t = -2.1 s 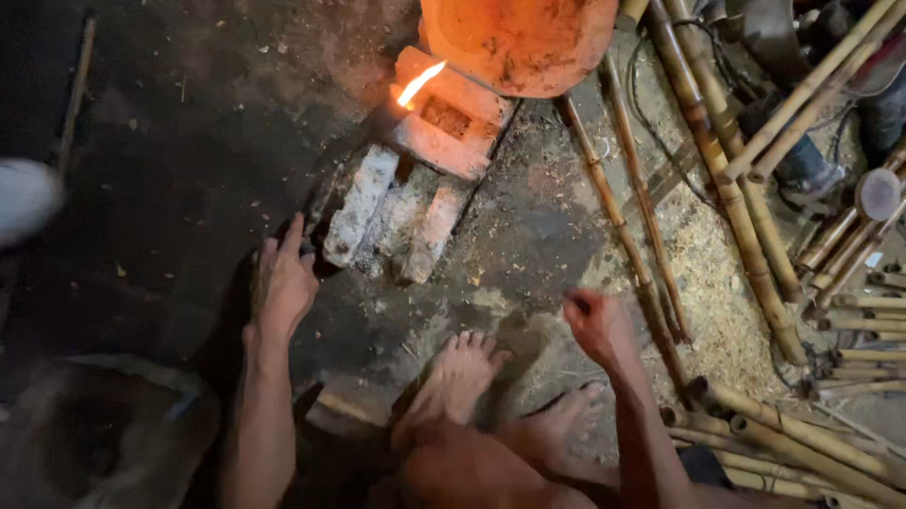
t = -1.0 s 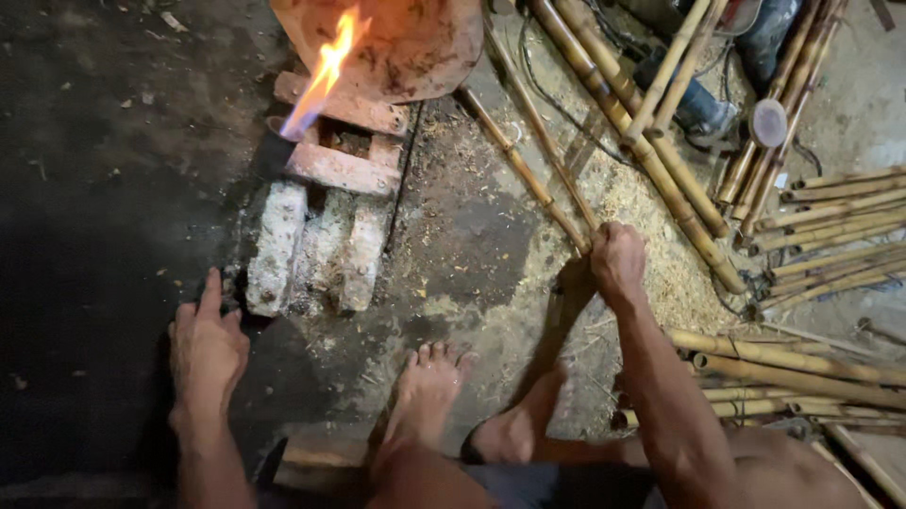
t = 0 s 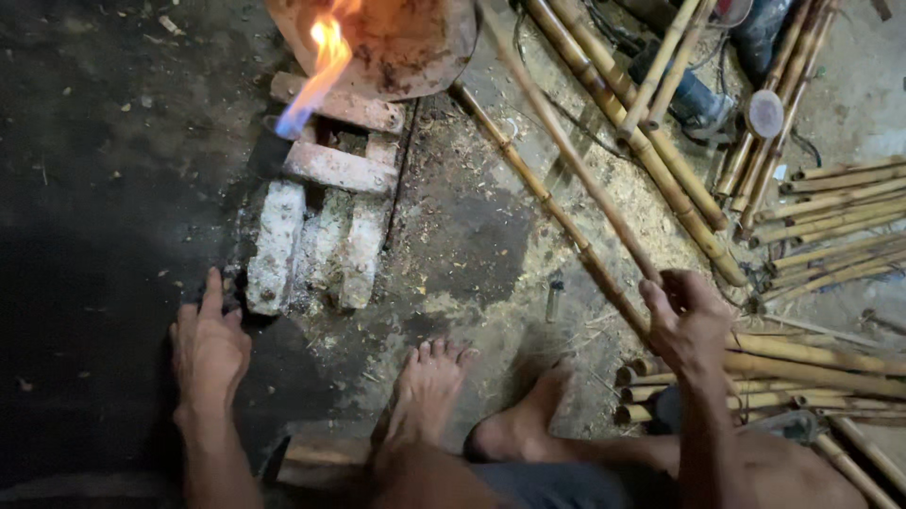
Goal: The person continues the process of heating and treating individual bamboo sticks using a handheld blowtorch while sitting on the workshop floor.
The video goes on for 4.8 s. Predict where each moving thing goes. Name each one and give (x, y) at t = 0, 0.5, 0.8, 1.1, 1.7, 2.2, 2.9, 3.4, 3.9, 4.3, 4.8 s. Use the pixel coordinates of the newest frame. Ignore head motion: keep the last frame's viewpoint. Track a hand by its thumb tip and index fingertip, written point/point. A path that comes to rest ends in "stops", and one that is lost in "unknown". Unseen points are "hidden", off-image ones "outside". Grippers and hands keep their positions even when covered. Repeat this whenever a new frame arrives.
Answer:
golden jointed bamboo stick: (559, 216) (557, 211) (587, 174) (634, 181) (635, 156) (642, 157) (539, 155) (422, 165) (409, 201) (398, 187) (392, 194)
stained white squarish plate: (375, 34) (375, 34) (375, 34) (375, 34) (375, 34) (375, 34) (375, 34) (375, 34) (375, 34) (375, 34) (340, 34)
left hand: (235, 314)/(212, 273) (234, 312)/(213, 269) (235, 313)/(214, 270) (238, 311)/(211, 271) (237, 314)/(211, 269) (238, 314)/(213, 268) (232, 320)/(205, 276) (221, 320)/(193, 275) (400, 189)/(376, 171) (395, 186)/(401, 184) (392, 191)/(395, 188)
right hand: (648, 285)/(654, 284) (580, 253)/(586, 249) (608, 232)/(611, 240) (628, 166)/(617, 149) (653, 47)/(632, 48) (660, 42)/(639, 50) (556, 238)/(573, 205) (525, 292)/(525, 290) (478, 275)/(473, 265) (446, 31)/outside (431, 47)/(437, 51)

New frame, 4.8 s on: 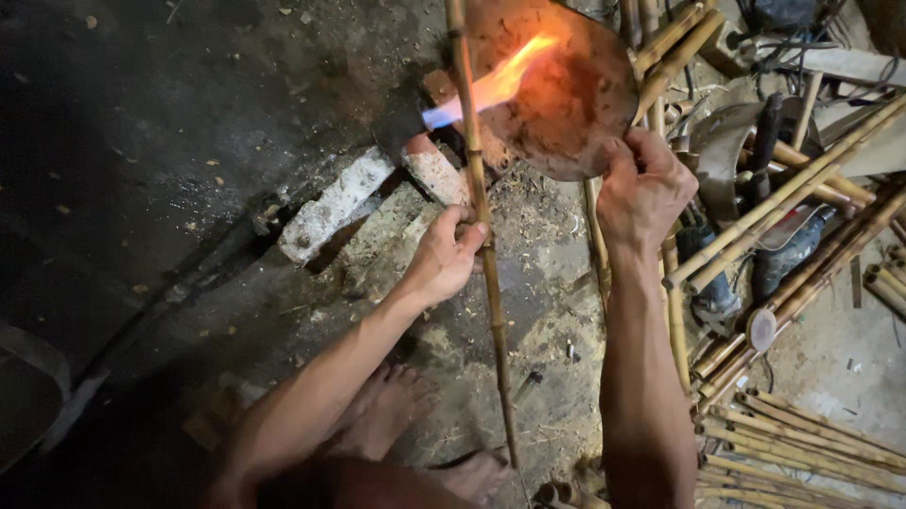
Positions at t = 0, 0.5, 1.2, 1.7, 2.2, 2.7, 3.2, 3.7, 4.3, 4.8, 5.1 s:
golden jointed bamboo stick: (483, 226) (484, 231) (489, 238) (482, 230) (488, 224) (490, 216) (493, 213) (491, 212) (490, 211) (496, 221) (501, 222)
stained white squarish plate: (546, 88) (542, 98) (589, 231) (526, 249) stops
left hand: (489, 224)/(484, 223) (491, 232)/(488, 229) (489, 239)/(484, 236) (490, 240)/(483, 230) (497, 240)/(498, 241) (496, 225)/(498, 218) (498, 228)/(496, 201) stops
right hand: (607, 141)/(611, 147) (606, 155)/(617, 150) (618, 283)/(623, 278) (545, 307)/(551, 306) (531, 365)/(521, 378) (546, 358)/(546, 345) (545, 361)/(556, 346) (547, 359)/(562, 345) (547, 360)/(554, 352) (538, 368)/(555, 350) (544, 370)/(564, 354)

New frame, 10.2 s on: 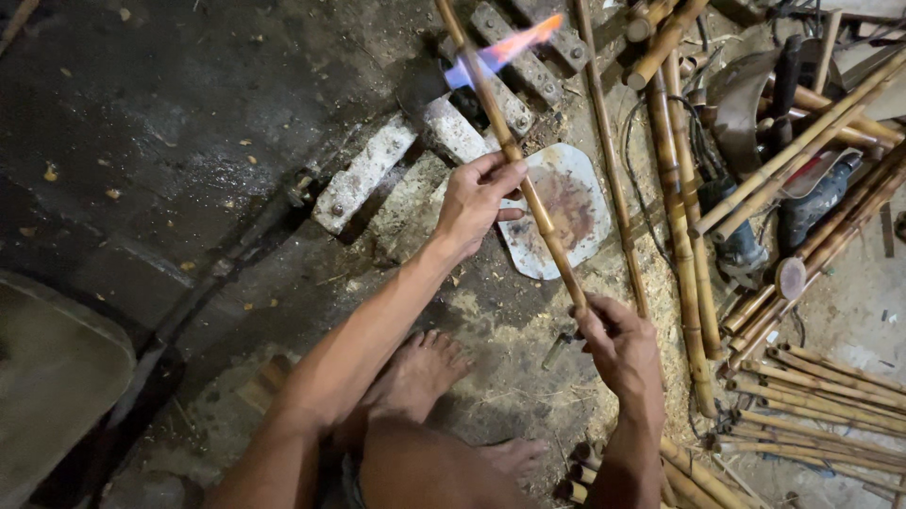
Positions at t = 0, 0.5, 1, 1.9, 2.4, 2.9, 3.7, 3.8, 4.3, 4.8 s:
golden jointed bamboo stick: (518, 170) (518, 168) (521, 170) (627, 198) (612, 203) (647, 211) (674, 233) (682, 236) (725, 239) (731, 237)
left hand: (527, 165)/(520, 158) (524, 165)/(516, 160) (525, 166)/(521, 161) (610, 169)/(604, 174) (601, 175)/(601, 183) (624, 171)/(624, 179) (621, 171)/(639, 183) (621, 178)/(636, 187) (614, 196)/(626, 198) (606, 208)/(613, 203)
right hand: (581, 316)/(583, 308) (571, 322)/(581, 298) (577, 318)/(579, 302) (686, 262)/(686, 252) (662, 281)/(665, 271) (716, 309)/(716, 320) (704, 227)/(661, 220) (721, 215)/(670, 211) (746, 213)/(702, 180) (751, 217)/(699, 181)

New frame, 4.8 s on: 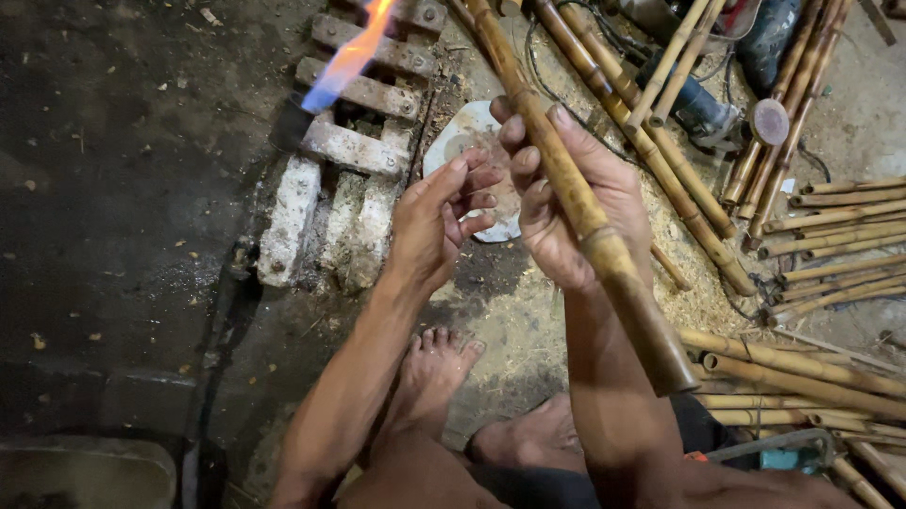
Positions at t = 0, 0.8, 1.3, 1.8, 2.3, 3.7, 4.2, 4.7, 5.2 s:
golden jointed bamboo stick: (552, 148) (563, 162) (550, 167) (549, 168) (548, 168) (544, 170) stops
right hand: (556, 121)/(496, 109) (563, 119)/(493, 105) (552, 119)/(485, 107) (554, 118)/(482, 111) (554, 122)/(486, 115) (553, 130)/(499, 124) (551, 133)/(508, 129) (550, 135)/(487, 124) (545, 141)/(510, 139)

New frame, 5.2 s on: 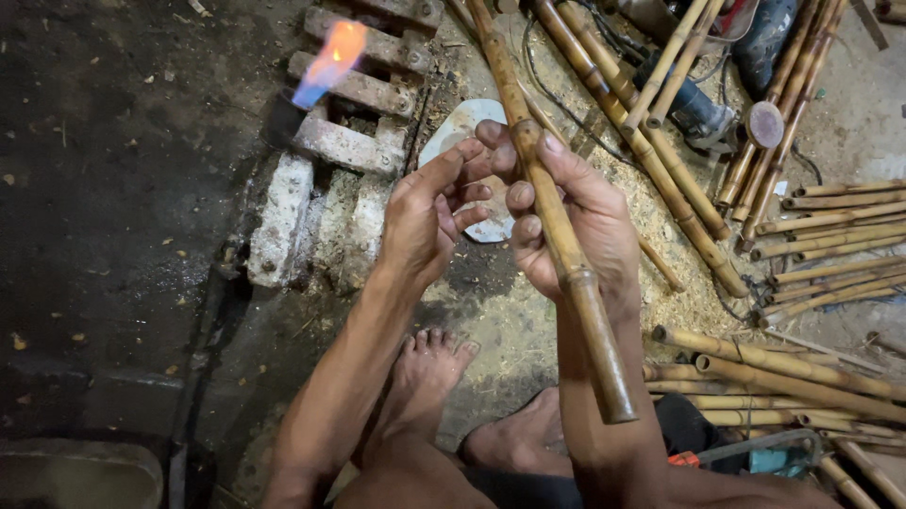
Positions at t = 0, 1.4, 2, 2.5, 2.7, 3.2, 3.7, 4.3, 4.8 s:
golden jointed bamboo stick: (539, 177) (390, 176) (395, 178) (394, 181) (395, 181) (397, 182) (394, 181) (397, 179) (410, 175)
left hand: (458, 156)/(478, 143) (364, 145)/(371, 147) (373, 148)/(373, 138) (374, 160)/(371, 148) (375, 165)/(372, 150) (372, 162)/(373, 153) (372, 158)/(376, 158) (380, 164)/(373, 156) (386, 166)/(383, 154)
right hand: (545, 143)/(508, 140) (485, 258)/(480, 232) (496, 278)/(491, 244) (494, 286)/(487, 263) (488, 273)/(479, 282) (490, 281)/(489, 246) (495, 283)/(486, 280) (491, 278)/(484, 301) (512, 277)/(505, 251)

